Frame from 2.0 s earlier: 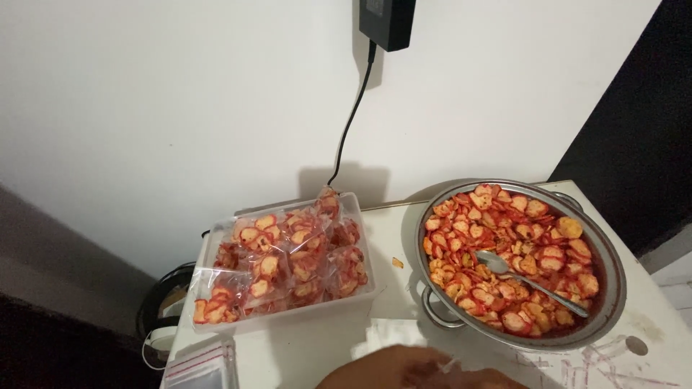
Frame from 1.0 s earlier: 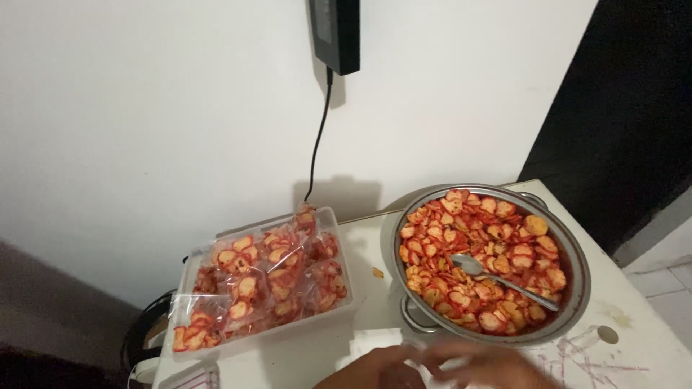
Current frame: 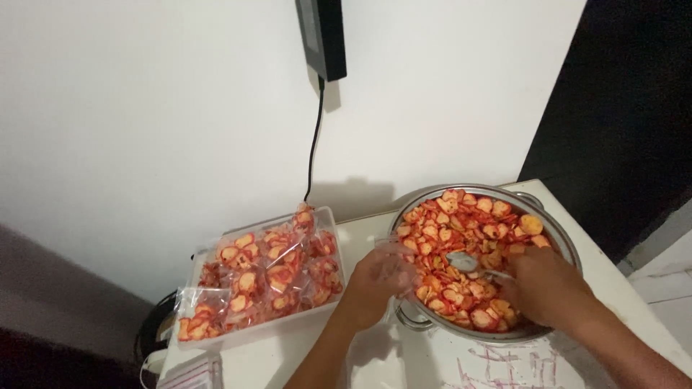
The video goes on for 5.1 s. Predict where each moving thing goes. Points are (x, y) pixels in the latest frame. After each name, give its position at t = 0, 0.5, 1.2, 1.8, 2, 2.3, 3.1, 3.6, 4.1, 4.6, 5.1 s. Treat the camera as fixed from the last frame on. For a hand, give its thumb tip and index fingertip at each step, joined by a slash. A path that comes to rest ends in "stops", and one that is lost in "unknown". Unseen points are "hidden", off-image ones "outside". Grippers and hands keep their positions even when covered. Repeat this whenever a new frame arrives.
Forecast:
metal spoon: (492, 273) (509, 253) (512, 263) (501, 254) (499, 253) (512, 247) (522, 229) (497, 244) (472, 244) (474, 239) (515, 211)
small clear plastic bag: (394, 272) (398, 269) (405, 275) (403, 273) (404, 273) (407, 273) (443, 273) (445, 273) (442, 267) (437, 266) (424, 254)
left hand: (415, 277)/(414, 258) (415, 279)/(415, 258) (421, 279)/(417, 254) (418, 287)/(417, 258) (417, 287)/(422, 270) (424, 288)/(426, 274) (460, 301)/(456, 251) (466, 303)/(460, 255) (462, 288)/(451, 241) (461, 285)/(454, 250) (442, 264)/(437, 234)
right hand: (506, 283)/(517, 278) (521, 256)/(537, 267) (505, 261)/(510, 262) (509, 257)/(509, 256) (510, 255)/(509, 256) (524, 246)/(524, 249) (530, 228)/(530, 232) (507, 237)/(535, 238) (468, 253)/(513, 227) (470, 241)/(514, 225) (528, 210)/(541, 212)

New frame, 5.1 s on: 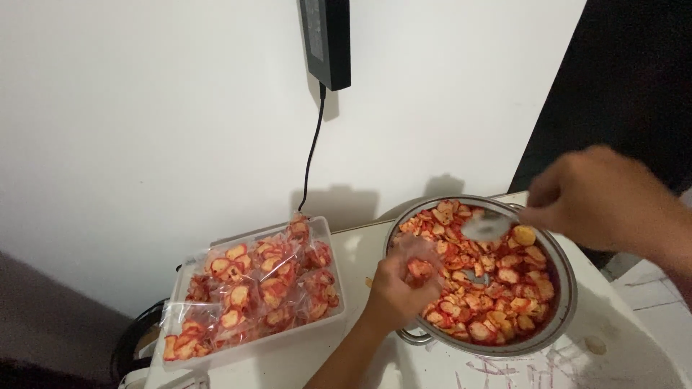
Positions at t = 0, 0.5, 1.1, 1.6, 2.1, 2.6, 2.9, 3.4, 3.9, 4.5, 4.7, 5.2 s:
metal spoon: (508, 221) (498, 263) (491, 263) (495, 263) (486, 267) (497, 267) (503, 269) (521, 242) (492, 232) (459, 247) (456, 249) (464, 241)
left hand: (437, 275)/(433, 244) (434, 271)/(432, 266) (434, 271)/(432, 265) (435, 272)/(433, 264) (436, 270)/(433, 268) (437, 271)/(435, 267) (437, 272)/(434, 261) (441, 278)/(435, 255) (452, 295)/(438, 250) (454, 289)/(445, 253) (450, 289)/(440, 252) (449, 286)/(437, 252)
right hand: (522, 221)/(534, 223) (507, 268)/(517, 265) (482, 262)/(492, 264) (505, 262)/(505, 261) (486, 270)/(483, 266) (506, 268)/(511, 265) (516, 268)/(512, 269) (531, 241)/(533, 244) (503, 224)/(503, 229) (469, 236)/(484, 238) (472, 238)/(495, 235) (482, 228)/(498, 227)

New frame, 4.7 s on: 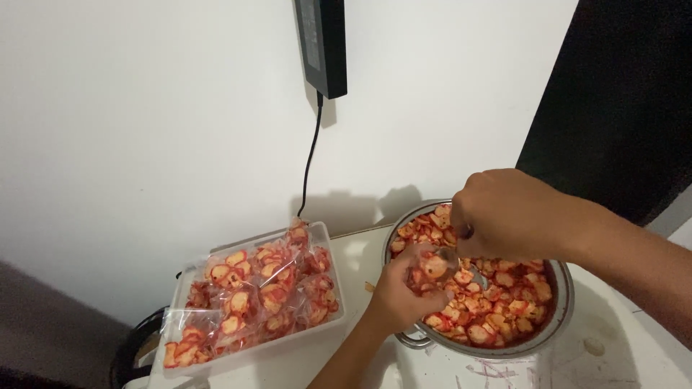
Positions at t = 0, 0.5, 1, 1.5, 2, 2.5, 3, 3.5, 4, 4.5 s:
metal spoon: (453, 253) (461, 245) (512, 272) (514, 294) (503, 295) stops
small clear plastic bag: (428, 274) (424, 273) (407, 258) (407, 271) (385, 341) (385, 337) (396, 345) (402, 356) (394, 371) (391, 376)
left hand: (449, 293)/(437, 256) (447, 290)/(435, 256) (420, 268)/(422, 237) (411, 280)/(424, 240) (386, 354)/(387, 315) (384, 335)/(379, 321) (364, 322)/(378, 324) (371, 319)/(392, 322) (383, 333)/(402, 328) (379, 336)/(397, 325)
right hand: (468, 242)/(491, 239) (478, 232)/(494, 231) (530, 271)/(534, 272) (534, 314)/(537, 293) (421, 332)/(408, 315) (408, 327)/(402, 323) (426, 319)/(426, 325) (431, 329)/(428, 332) (398, 328)/(391, 326) (395, 336)/(394, 328)

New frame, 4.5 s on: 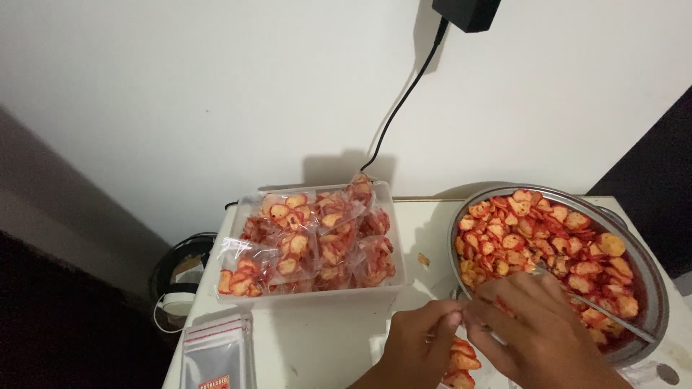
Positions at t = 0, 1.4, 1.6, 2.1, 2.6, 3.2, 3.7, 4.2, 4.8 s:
small clear plastic bag: (460, 358) (460, 362) (458, 358) (432, 329) (438, 334) (442, 339) (455, 342) (468, 336) (462, 336)
left hand: (453, 314)/(470, 306) (453, 327)/(467, 327) (444, 312)/(464, 312) (404, 274)/(424, 274) (412, 280)/(430, 277) (420, 284)/(440, 282) (428, 294)/(449, 290) (450, 302)/(444, 278) (448, 300)/(453, 296)
right hand: (468, 318)/(470, 310) (462, 318)/(476, 325) (478, 307)/(489, 320) (613, 329)/(615, 323) outside/(531, 387) outside (532, 381)/(533, 354) (498, 306)/(482, 314) (478, 310)/(473, 297)

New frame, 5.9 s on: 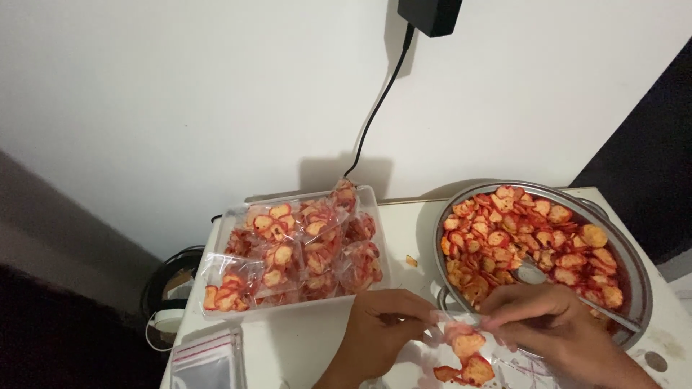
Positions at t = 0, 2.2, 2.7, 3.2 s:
small clear plastic bag: (465, 352) (254, 246) (262, 249) (276, 243)
left hand: (430, 321)/(438, 315) (243, 260)/(254, 241) (264, 252)/(264, 233) (448, 304)/(452, 303)

